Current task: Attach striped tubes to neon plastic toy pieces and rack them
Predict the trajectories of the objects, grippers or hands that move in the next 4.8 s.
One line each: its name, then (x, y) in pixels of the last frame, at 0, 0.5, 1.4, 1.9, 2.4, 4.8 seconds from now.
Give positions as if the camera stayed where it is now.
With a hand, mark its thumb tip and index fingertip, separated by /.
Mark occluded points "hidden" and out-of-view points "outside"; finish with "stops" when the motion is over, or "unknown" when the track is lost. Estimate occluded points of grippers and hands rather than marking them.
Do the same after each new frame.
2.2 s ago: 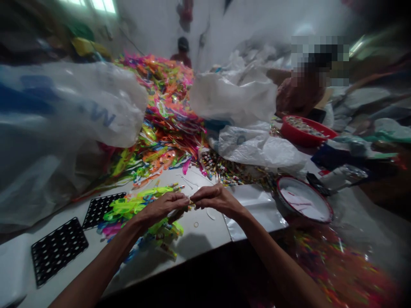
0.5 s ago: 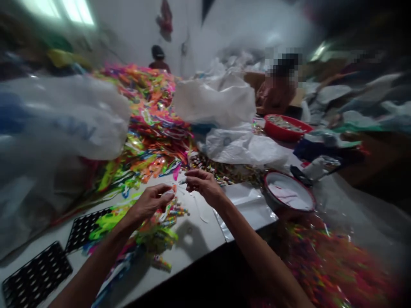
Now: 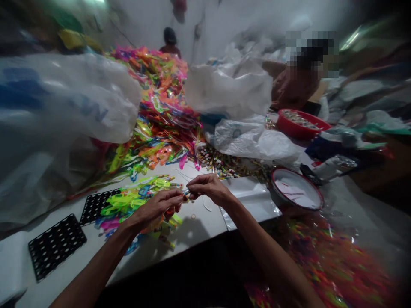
orange plastic toy piece: (168, 210) (161, 195) hidden hidden hidden hidden
small striped tube: (187, 192) (175, 187) hidden hidden hidden hidden
orange plastic toy piece: hidden hidden (156, 152) (169, 175) (163, 189) hidden
left hand: (185, 198)/(183, 205) (175, 192)/(167, 202) (163, 155)/(168, 152) (178, 168)/(178, 174) (178, 180)/(175, 186) (172, 160)/(169, 161)
right hand: (190, 187)/(188, 186) (179, 187)/(176, 183) (207, 169)/(206, 167) (209, 165)/(206, 165) (205, 167)/(202, 165) (209, 160)/(206, 160)

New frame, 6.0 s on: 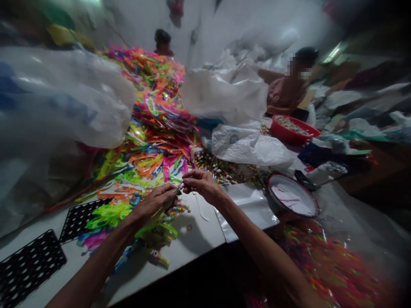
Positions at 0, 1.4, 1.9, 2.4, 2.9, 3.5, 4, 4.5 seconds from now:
neon green plastic toy piece: hidden (189, 188) (185, 188) (204, 209) (210, 225) (205, 236) (201, 240) hidden
small striped tube: hidden hidden hidden hidden (241, 185) (219, 217) (213, 229) hidden
left hand: (181, 189)/(179, 197) (187, 186)/(190, 185) (197, 179)/(193, 184) (214, 206)/(208, 213) (220, 217)/(215, 224) (217, 228)/(217, 232) (210, 226)/(210, 242) unknown
right hand: (184, 181)/(184, 179) (205, 171)/(203, 168) (210, 181)/(210, 182) (227, 154)/(226, 157) (241, 179)/(243, 185) (223, 214)/(220, 210) (219, 226)/(213, 224) (226, 204)/(224, 199)

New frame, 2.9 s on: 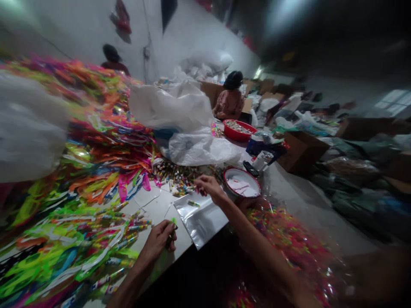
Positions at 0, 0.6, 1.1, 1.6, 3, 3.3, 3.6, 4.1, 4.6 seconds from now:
neon green plastic toy piece: (170, 233) (164, 245) (159, 251) hidden hidden hidden hidden hidden hidden
small striped tube: (195, 186) (175, 221) (168, 235) hidden hidden hidden hidden hidden hidden
yellow-green striped tube: (193, 204) (193, 204) (193, 204) (191, 200) (170, 206) hidden hidden hidden (141, 232)
blue plastic toy piece: hidden hidden hidden hidden (131, 177) (137, 217) (142, 224) (126, 232) (124, 237)
pink plastic toy piece: hidden hidden hidden hidden hidden (150, 201) (145, 238) (124, 265) (113, 280)
left hand: (178, 221)/(176, 230) (174, 233)/(177, 237) (166, 233)/(168, 249) unknown
right hand: (194, 180)/(197, 185) (178, 217)/(177, 215) (172, 230)/(170, 230) (188, 207)/(187, 202) (169, 208)/(169, 207) (167, 183)/(170, 181) (155, 207)/(158, 202) (156, 217)/(152, 216) (151, 228)/(147, 226)

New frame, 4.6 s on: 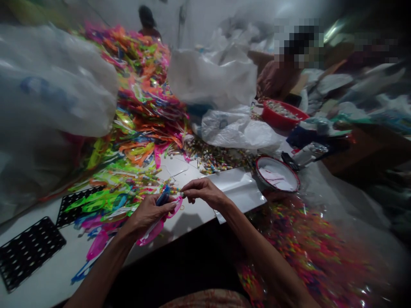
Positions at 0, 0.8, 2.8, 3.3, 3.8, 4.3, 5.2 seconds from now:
yellow-green striped tube: (182, 194) (175, 229) hidden hidden hidden hidden hidden
blue plastic toy piece: (163, 196) (157, 222) (134, 182) (144, 194) (157, 199) (156, 209) hidden
pink plastic toy piece: (159, 224) (142, 250) hidden hidden (120, 197) (120, 197) hidden
small striped tube: hidden hidden hidden (184, 164) (168, 193) (165, 195) hidden
left hand: (178, 202)/(177, 204) (169, 233)/(168, 235) (139, 180)/(139, 186) (156, 191)/(155, 198) (168, 199)/(169, 203) (167, 202)/(169, 207) (139, 187)/(138, 180)
right hand: (186, 193)/(182, 192) (178, 227)/(175, 227) unknown

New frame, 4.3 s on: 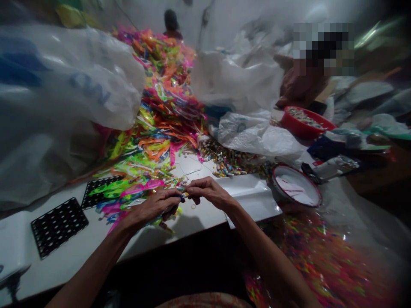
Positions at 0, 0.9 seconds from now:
left hand: (184, 199)/(185, 204) (156, 180)/(155, 174)
right hand: (188, 191)/(186, 196) (192, 174)/(191, 173)

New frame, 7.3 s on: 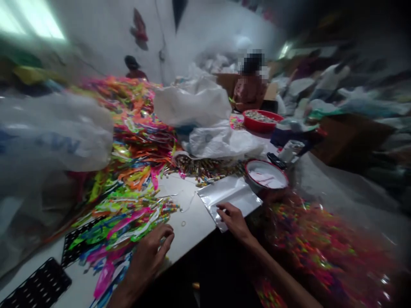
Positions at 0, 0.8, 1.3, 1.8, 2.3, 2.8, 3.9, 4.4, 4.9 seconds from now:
pink plastic toy piece: (155, 178) (144, 178) (131, 196) (140, 212) (134, 206) (146, 217) (141, 211) (143, 217) (143, 217)
small striped tube: hidden hidden hidden (167, 178) (164, 183) (156, 201) hidden hidden hidden
left hand: (173, 235)/(174, 238) (143, 170)/(147, 174) (128, 178)/(131, 179) (153, 199)/(153, 199) (146, 188)/(147, 193) (153, 211)/(153, 215) (136, 209)/(132, 217) unknown
right hand: (220, 210)/(215, 207) (153, 182)/(150, 183) (160, 173)/(158, 173) (169, 179)/(171, 178) (167, 182)/(166, 187) (160, 194)/(162, 199) (159, 191)/(158, 187) (174, 179)/(172, 175) (171, 178)/(172, 181)

